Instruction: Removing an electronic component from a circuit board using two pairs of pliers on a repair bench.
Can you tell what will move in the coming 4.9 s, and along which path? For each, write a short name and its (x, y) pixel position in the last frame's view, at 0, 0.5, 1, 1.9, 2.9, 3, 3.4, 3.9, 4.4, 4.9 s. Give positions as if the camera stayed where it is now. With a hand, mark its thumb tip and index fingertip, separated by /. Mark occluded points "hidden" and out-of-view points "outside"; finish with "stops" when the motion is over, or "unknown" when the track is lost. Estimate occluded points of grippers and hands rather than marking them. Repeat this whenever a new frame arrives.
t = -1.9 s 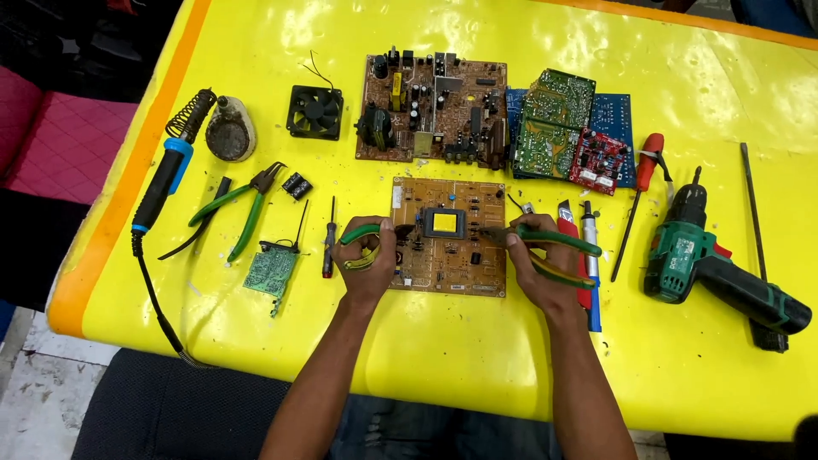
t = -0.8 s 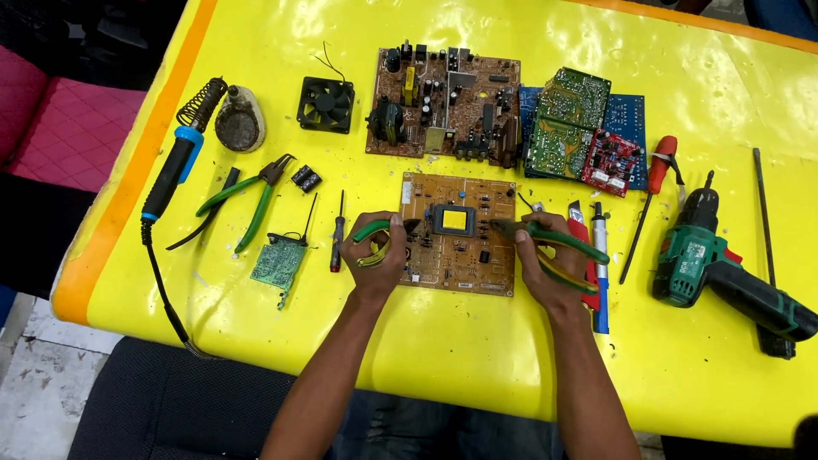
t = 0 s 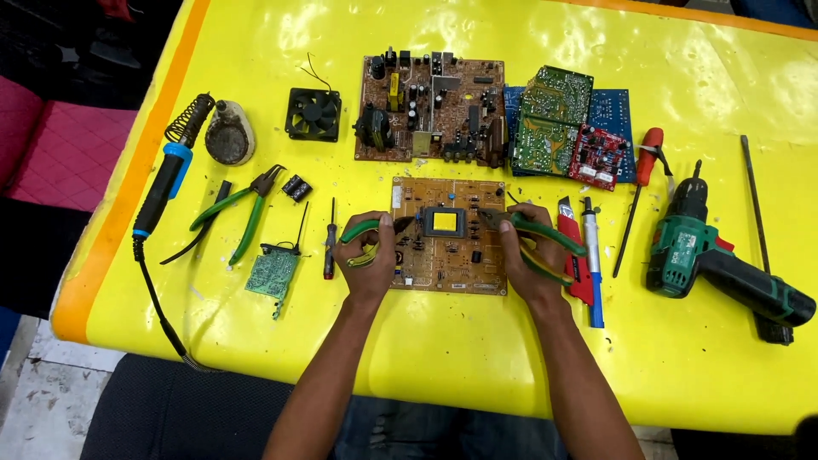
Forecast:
right hand: (507, 223)/(512, 210) (498, 224)/(503, 213) (501, 223)/(506, 211) (495, 225)/(501, 212) (496, 226)/(499, 202) (500, 226)/(503, 203) (490, 229)/(493, 204) (505, 227)/(506, 205) stops

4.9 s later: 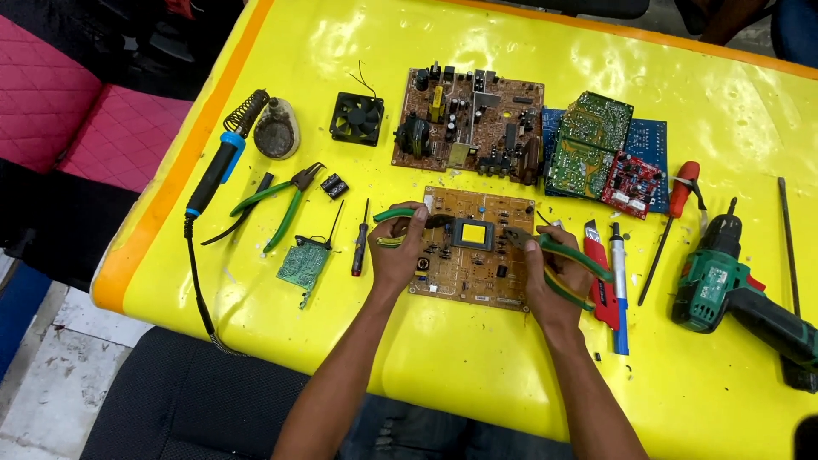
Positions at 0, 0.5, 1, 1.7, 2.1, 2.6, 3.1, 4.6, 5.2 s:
small green and yellow pliers: (406, 224) (407, 226) (398, 234) (407, 240) stops
large green and yellow pliers: (555, 256) (550, 258) (559, 260) (561, 260) (564, 262) (561, 263) (562, 267) stops
left hand: (421, 212)/(424, 209) (419, 215)/(422, 208) (412, 219)/(416, 218) (424, 223)/(427, 223) (432, 229)/(432, 229) (428, 227)/(429, 228) (433, 230)/(433, 231) (431, 229)/(432, 230) (427, 227)/(428, 224)
right hand: (532, 238)/(538, 227) (530, 246)/(536, 230) (538, 244)/(543, 229) (538, 246)/(542, 231) (541, 249)/(545, 236) (536, 252)/(540, 238) (532, 259)/(532, 245) (531, 271)/(531, 252) (535, 269)/(536, 250)

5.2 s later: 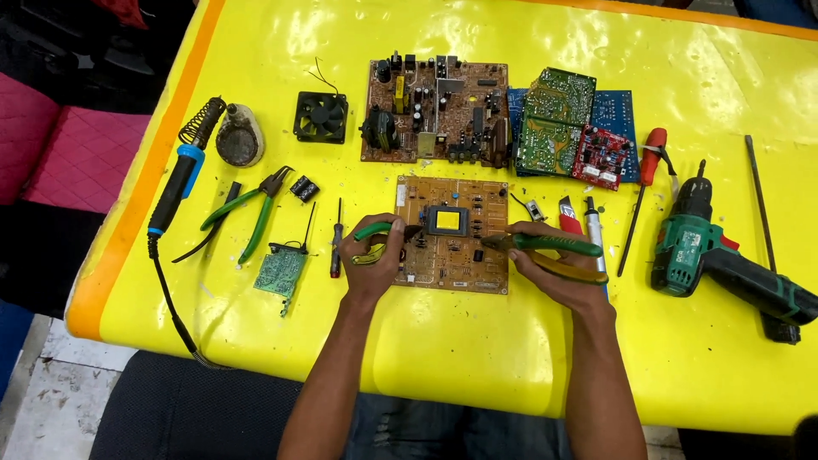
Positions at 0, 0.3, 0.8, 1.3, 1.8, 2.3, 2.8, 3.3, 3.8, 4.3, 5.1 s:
small green and yellow pliers: (385, 238) (376, 236) (380, 229) (381, 226) (381, 223) (383, 225) (381, 223) stops
large green and yellow pliers: (542, 250) (535, 241) (533, 229) (522, 233) (527, 230) (525, 233) (531, 229) (520, 230) (537, 225) (542, 226) (529, 227)
left hand: (399, 221)/(400, 218) (385, 218)/(390, 214) (389, 211)/(393, 207) (392, 210)/(393, 203) (392, 209)/(394, 201) (393, 210)/(395, 201) (391, 211)/(393, 204) (392, 210)/(395, 202) (392, 208)/(394, 201) stops
right hand: (512, 252)/(511, 233) (508, 235)/(513, 213) (509, 216)/(511, 201) (500, 223)/(505, 205) (503, 221)/(510, 203) (501, 224)/(507, 205) (510, 218)/(515, 199) (498, 218)/(501, 200) (515, 214)/(517, 199) (521, 213)/(525, 196) (506, 217)/(513, 198)

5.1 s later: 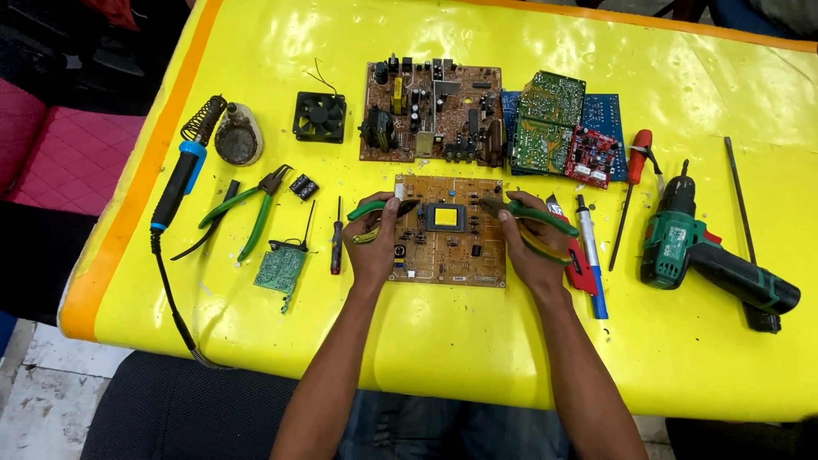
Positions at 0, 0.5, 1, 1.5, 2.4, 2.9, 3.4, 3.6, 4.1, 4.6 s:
small green and yellow pliers: (378, 216) (373, 217) (374, 225) (370, 227) (389, 233) (393, 236) (386, 232) stops
large green and yellow pliers: (525, 222) (534, 227) (541, 234) (537, 232) (536, 235) (538, 234) (544, 238) (538, 235) (538, 233) (530, 232)
left hand: (392, 201)/(392, 193) (386, 203)/(388, 200) (385, 205)/(389, 206) (379, 207)/(384, 210) (402, 214)/(402, 215) stops
right hand: (503, 213)/(510, 195) (512, 217)/(516, 199) (514, 226)/(516, 212) (512, 226)/(515, 210) (510, 230)/(513, 214) (512, 227)/(513, 211) (516, 233)/(517, 218) (511, 230)/(512, 212) (512, 229)/(514, 211) (506, 223)/(510, 206)

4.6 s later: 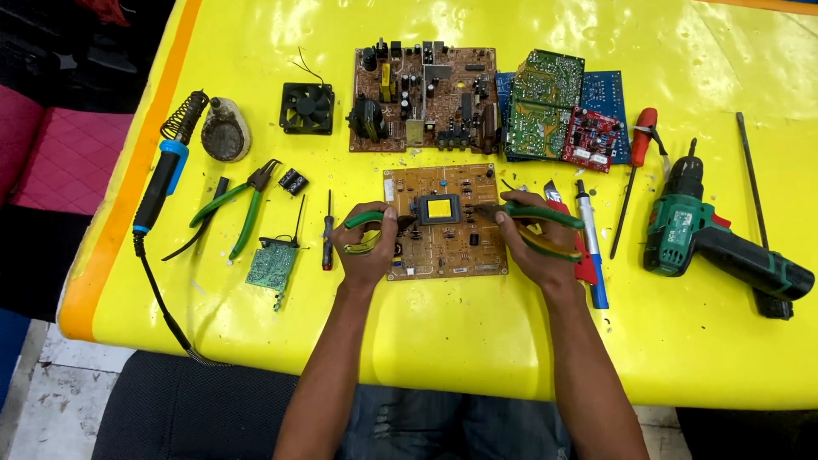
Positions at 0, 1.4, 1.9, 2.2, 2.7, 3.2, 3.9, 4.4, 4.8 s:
small green and yellow pliers: (377, 226) (377, 225) (377, 227) (374, 229) (393, 242) (400, 246) (405, 247) (384, 238) (366, 226)
large green and yellow pliers: (525, 222) (528, 224) (529, 226) (529, 228) (523, 237) (505, 244) (519, 238) (532, 228) (528, 227)
left hand: (390, 208)/(391, 209) (390, 209)/(392, 208) (391, 210)/(393, 210) (386, 210)/(388, 210) (412, 226)/(412, 227) (419, 232)/(419, 231) (424, 234)/(425, 234) (399, 219)/(402, 222) (376, 209)/(380, 209)
right hand: (500, 214)/(504, 196) (504, 214)/(506, 196) (504, 220)/(508, 203) (500, 224)/(499, 208) (494, 231)/(494, 214) (480, 240)/(475, 227) (488, 236)/(487, 216) (503, 223)/(505, 207) (503, 218)/(505, 203)

